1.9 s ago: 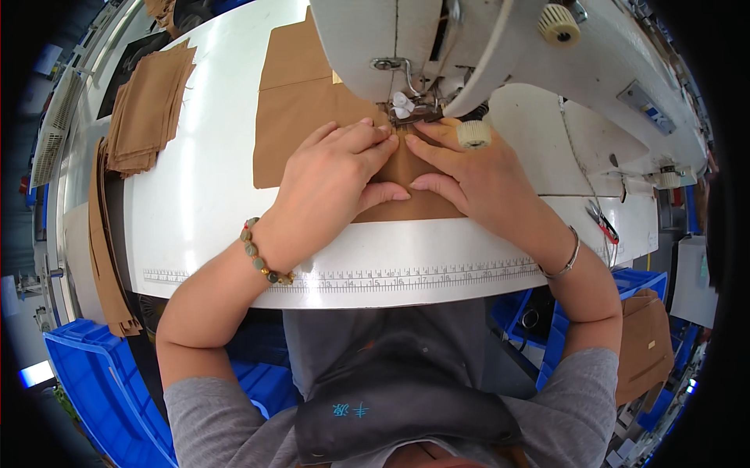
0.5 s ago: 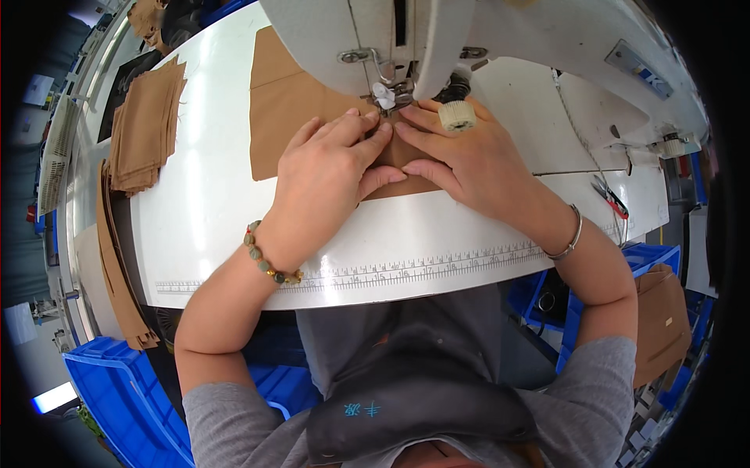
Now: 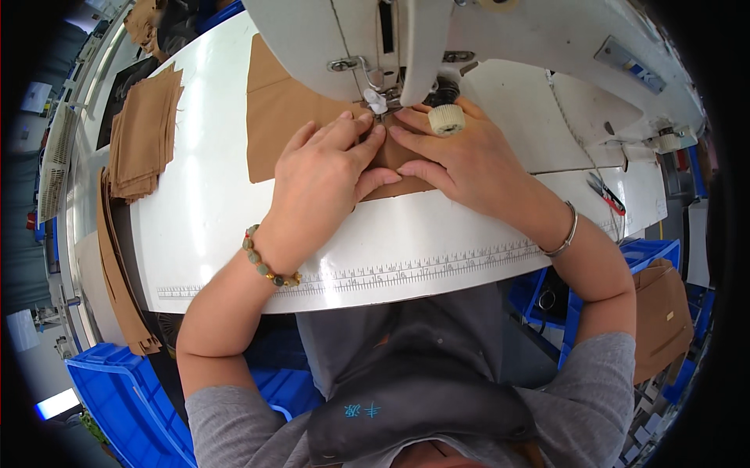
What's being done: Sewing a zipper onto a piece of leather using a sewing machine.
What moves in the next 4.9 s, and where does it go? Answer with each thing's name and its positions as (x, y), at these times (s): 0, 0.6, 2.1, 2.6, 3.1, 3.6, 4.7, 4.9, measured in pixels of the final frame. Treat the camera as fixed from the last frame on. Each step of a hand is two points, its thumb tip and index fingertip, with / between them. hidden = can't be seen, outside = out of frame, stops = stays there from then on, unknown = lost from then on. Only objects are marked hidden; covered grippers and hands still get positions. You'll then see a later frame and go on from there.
brown leather panel with gold zipper: (322, 105) (323, 102) (334, 118) (452, 140) (453, 137) (453, 136) (463, 123) (464, 123)
left hand: (391, 178)/(376, 131) (399, 175)/(385, 126) (453, 189)/(437, 133) (351, 204)/(381, 178) (378, 193)/(379, 179) (376, 192)/(377, 179) (395, 154)/(409, 128) (395, 148)/(411, 126)

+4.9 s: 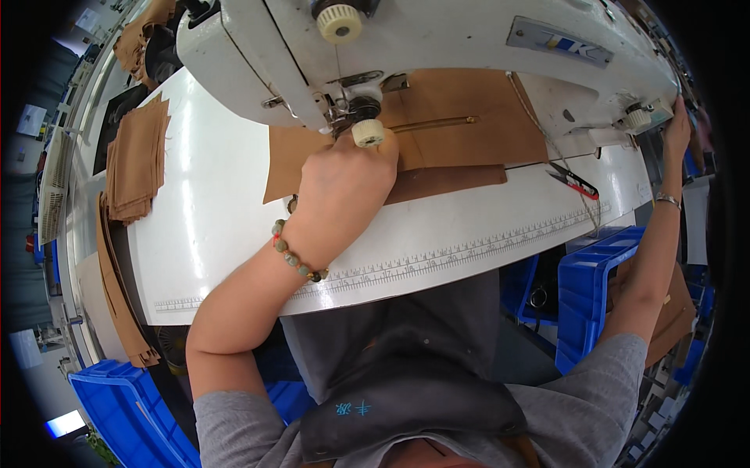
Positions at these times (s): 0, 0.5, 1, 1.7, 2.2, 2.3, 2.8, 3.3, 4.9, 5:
brown leather panel with gold zipper: (422, 131) (418, 129) (445, 138) (413, 154) (378, 146) (376, 138) (367, 148) (380, 153) (380, 138) (379, 139)
left hand: (359, 162)/(372, 140) (368, 156)/(375, 134) (390, 173)/(396, 160) (332, 193)/(352, 151) (315, 175)/(326, 151) (312, 164)/(319, 151) (319, 175)/(325, 154) (328, 186)/(344, 148) (342, 177)/(351, 148) (342, 177)/(352, 148)
right hand: (677, 97)/(674, 95) (677, 97)/(670, 95) (483, 239)/(474, 218) (527, 203)/(528, 172) (398, 180)/(393, 139) (408, 164)/(405, 139) (400, 160)/(379, 142) (419, 187)/(394, 141) unknown

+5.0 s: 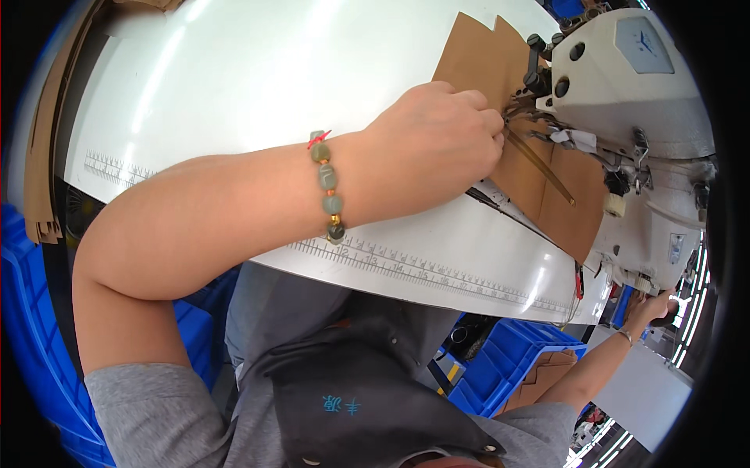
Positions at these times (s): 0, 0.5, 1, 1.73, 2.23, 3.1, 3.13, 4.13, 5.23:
brown leather panel with gold zipper: (527, 158) (529, 160) (521, 165) (548, 160) (548, 158) (549, 156) (549, 156) (475, 240) (475, 239)
left hand: (461, 153)/(486, 135) (457, 154)/(484, 135) (468, 172)/(490, 134) (456, 159)/(479, 129) (459, 153)/(478, 124) (459, 149)/(472, 124) (461, 149)/(474, 123) (444, 189)/(476, 126) (446, 198)/(477, 132)
right hand: (670, 284)/(662, 281) (651, 283)/(654, 274) (604, 252)/(606, 240) (475, 167)/(496, 137) (477, 161)/(495, 131) (477, 163)/(498, 130) (477, 162)/(498, 129) (460, 206)/(492, 156) (459, 214)/(500, 150)

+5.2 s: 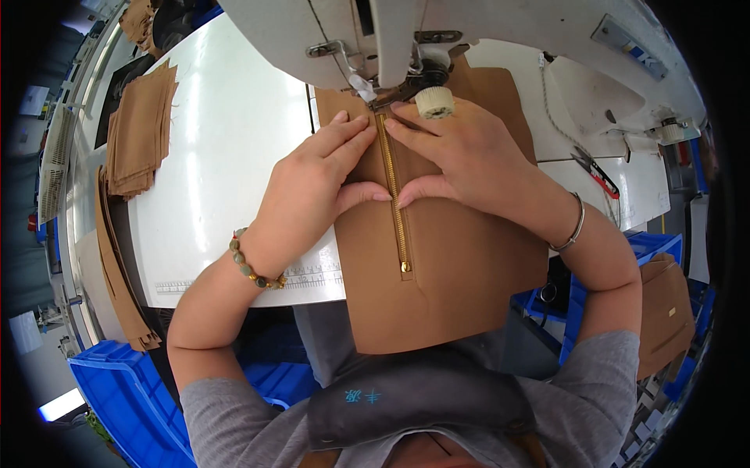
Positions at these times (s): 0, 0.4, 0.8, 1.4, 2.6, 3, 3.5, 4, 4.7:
brown leather panel with gold zipper: (431, 213) (431, 209) (430, 217) (437, 204) (472, 184) (471, 187) (468, 191) (460, 195) (441, 208)
left hand: (382, 195)/(369, 128) (382, 195)/(371, 127) (383, 188)/(370, 123) (337, 253)/(335, 236) (407, 284)/(405, 270) (404, 286)/(405, 270) (398, 290)/(404, 268) (396, 296)/(403, 266) (389, 313)/(403, 287)
right hand: (404, 201)/(398, 125) (405, 197)/(396, 123) (412, 224)/(405, 153) (462, 302)/(428, 264) (569, 186)/(541, 173) (515, 235)/(492, 225) (509, 142)/(490, 132) (493, 102)/(483, 94) (425, 284)/(417, 247)

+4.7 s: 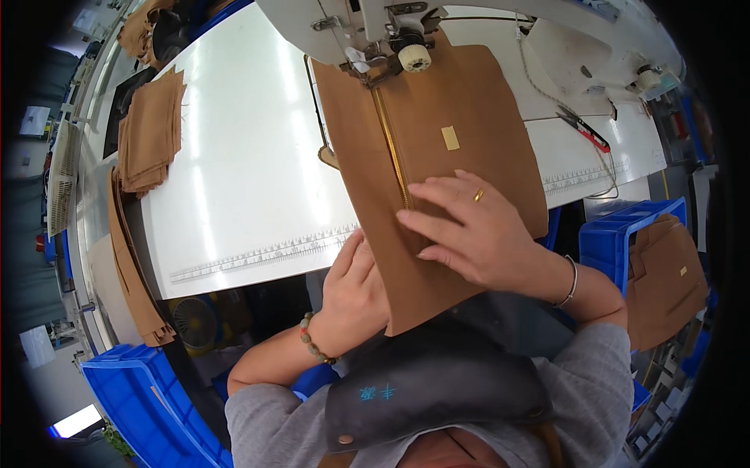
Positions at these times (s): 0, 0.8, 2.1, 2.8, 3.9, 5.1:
brown leather panel with gold zipper: (439, 170) (430, 166) (419, 148) (416, 133) (404, 108) (387, 93)
left hand: (401, 279)/(412, 249) (391, 227)/(378, 160) (389, 182)/(370, 115) (381, 176)/(364, 124) (380, 155)/(368, 106) (383, 149)/(366, 99)
right hand: (432, 242)/(420, 205) (422, 245)/(414, 198) (406, 181)/(391, 116) (408, 170)/(395, 130) (405, 148)/(397, 112) (402, 138)/(385, 101)

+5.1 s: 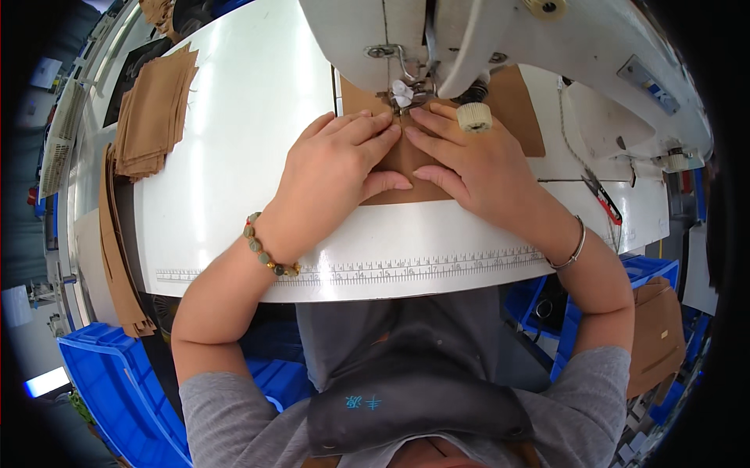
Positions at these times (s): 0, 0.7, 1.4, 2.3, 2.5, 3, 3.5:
brown leather panel with gold zipper: (416, 123) (421, 125) (419, 120) (464, 155) (462, 163) (450, 161) (457, 160)
right hand: (422, 174)/(412, 131) (418, 164)/(414, 131) (420, 164)/(414, 127) (414, 234)/(418, 198) (420, 190)/(421, 150) (414, 183)/(416, 139) (412, 180)/(411, 134)

